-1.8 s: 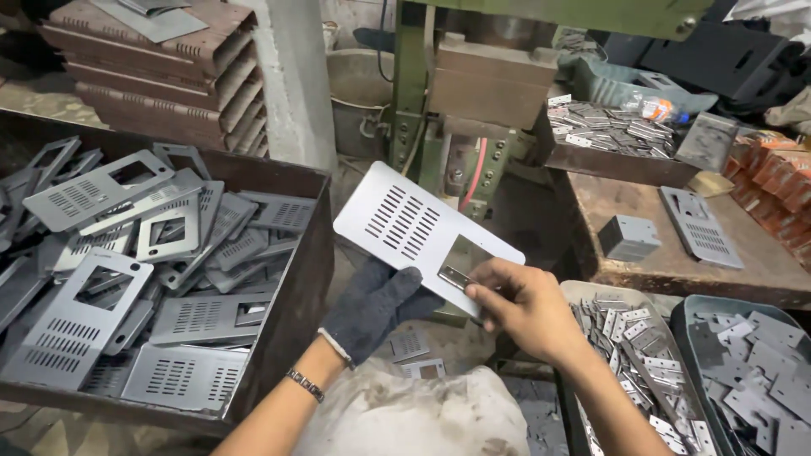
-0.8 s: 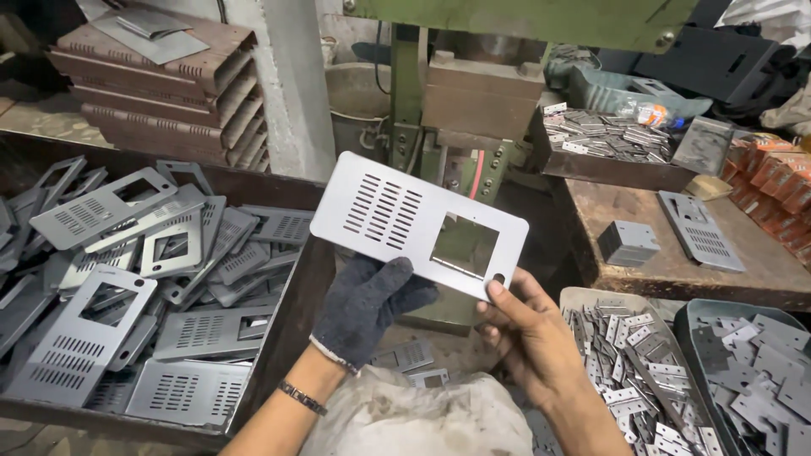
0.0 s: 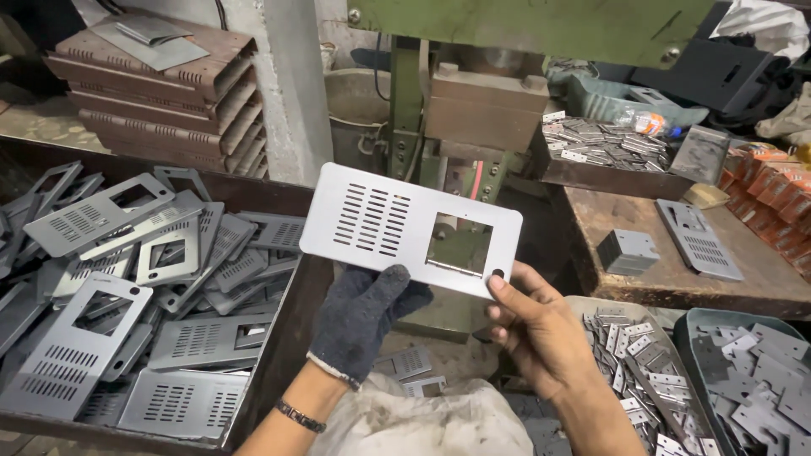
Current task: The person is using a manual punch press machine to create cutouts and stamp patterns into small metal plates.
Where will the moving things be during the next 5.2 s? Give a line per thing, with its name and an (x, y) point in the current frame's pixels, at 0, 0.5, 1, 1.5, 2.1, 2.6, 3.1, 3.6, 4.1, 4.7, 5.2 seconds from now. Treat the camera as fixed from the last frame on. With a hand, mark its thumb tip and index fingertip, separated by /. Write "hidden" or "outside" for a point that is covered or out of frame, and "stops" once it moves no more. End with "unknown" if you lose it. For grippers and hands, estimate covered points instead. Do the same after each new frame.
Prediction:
vented metal panel with square window: (412, 231) (408, 232) (407, 229) (410, 213) (422, 173) (420, 170) (420, 172) (421, 171) (418, 167) (430, 173) (416, 168)
small metal hinge: (454, 269) (452, 264) (452, 262) (452, 240) (461, 187) (457, 183) (459, 185) (460, 184) (461, 183) (469, 185) (453, 179)
left hand: (397, 272)/(401, 248) (397, 269)/(403, 248) (396, 268)/(403, 249) (400, 242)/(402, 226) (416, 185)/(417, 187) (415, 183)/(415, 185) (416, 186)/(414, 184) (417, 185)/(414, 181) (384, 178)/(383, 170) (399, 182)/(393, 175) (382, 175)/(383, 169)
right hand: (497, 281)/(492, 270) (496, 273)/(488, 264) (496, 273)/(490, 264) (494, 250)/(493, 249) (501, 192)/(503, 194) (499, 187)/(500, 190) (501, 186)/(500, 188) (500, 186)/(501, 190) (505, 187)/(503, 191) (518, 192)/(518, 196) (501, 189)/(501, 193)

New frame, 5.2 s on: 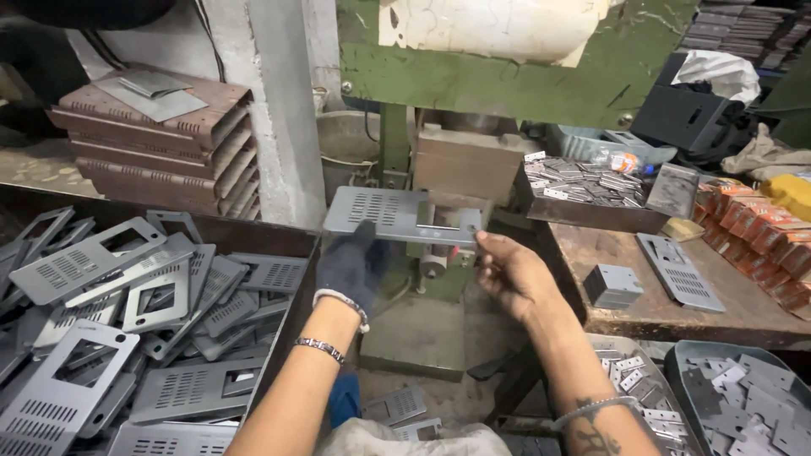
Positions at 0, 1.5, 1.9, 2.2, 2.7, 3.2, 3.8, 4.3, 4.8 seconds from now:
vented metal panel with square window: (403, 217) hidden (381, 416) (422, 345) (426, 335) (435, 354) stops
small metal hinge: (438, 227) hidden hidden (403, 366) (405, 357) (407, 369) (399, 372) stops
small square metal plate with holes: (620, 279) (620, 269) (621, 262) (481, 312) (428, 371) (430, 386) (421, 390) stops
left hand: (371, 224)/(372, 217) (332, 377)/(341, 363) (348, 440)/(359, 421) (387, 386)/(401, 373) (402, 385)/(412, 360) (401, 396)/(412, 371) (392, 397)/(407, 378) stops
right hand: (484, 236)/(484, 239) (601, 280)/(646, 278) (605, 271)/(651, 274) (490, 340)/(516, 284) (443, 401)/(448, 336) (459, 366)/(457, 352) (449, 370)/(453, 353) stops

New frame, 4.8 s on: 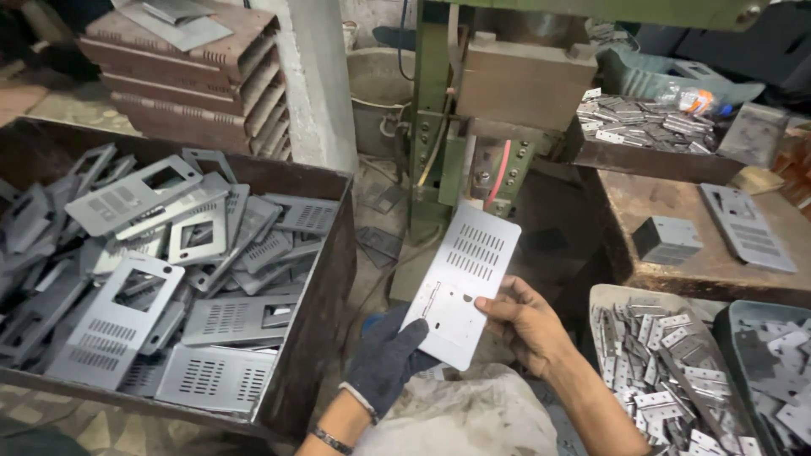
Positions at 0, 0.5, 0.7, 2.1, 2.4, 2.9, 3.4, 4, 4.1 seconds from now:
vented metal panel with square window: (461, 285) (483, 284) (508, 273) (502, 169) (507, 165) (504, 169) (511, 169) (522, 169) (531, 193)
small metal hinge: (430, 301) (450, 293) (474, 286) (472, 174) (476, 170) (473, 174) (479, 172) (494, 172) (495, 204)
small square metal plate with holes: (454, 313) (473, 309) (498, 300) (502, 181) (506, 179) (503, 181) (512, 180) (521, 182) (521, 216)
left hand: (421, 324)/(433, 309) (439, 319)/(450, 301) (462, 309)/(472, 294) (476, 204)/(464, 172) (486, 194)/(468, 163) (487, 193)/(466, 164) (494, 188)/(476, 180) (494, 209)/(489, 195) (488, 249)/(482, 201)
right hand: (481, 301)/(486, 285) (503, 301)/(506, 282) (529, 292)/(536, 275) (528, 168)/(534, 170) (531, 160)/(535, 161) (531, 158)/(531, 157) (543, 150)/(548, 153) (550, 167)/(547, 160) (558, 195)/(554, 188)

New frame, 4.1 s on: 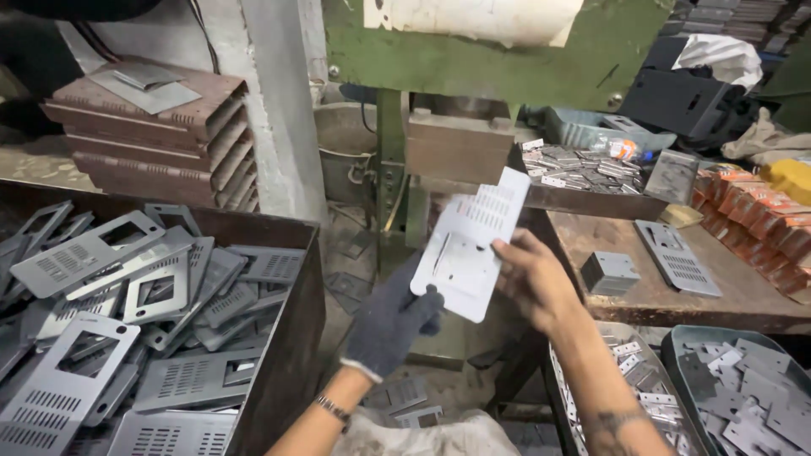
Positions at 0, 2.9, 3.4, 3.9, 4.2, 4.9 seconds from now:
vented metal panel with square window: hidden (188, 316) (407, 320) (426, 326) (416, 321) (408, 288)
small metal hinge: hidden hidden (424, 291) (437, 296) (430, 298) (447, 293)
left hand: (436, 298)/(429, 253) (129, 312)/(166, 289) (416, 323)/(387, 267) (444, 342)/(424, 282) (438, 343)/(414, 272) (438, 342)/(418, 261)

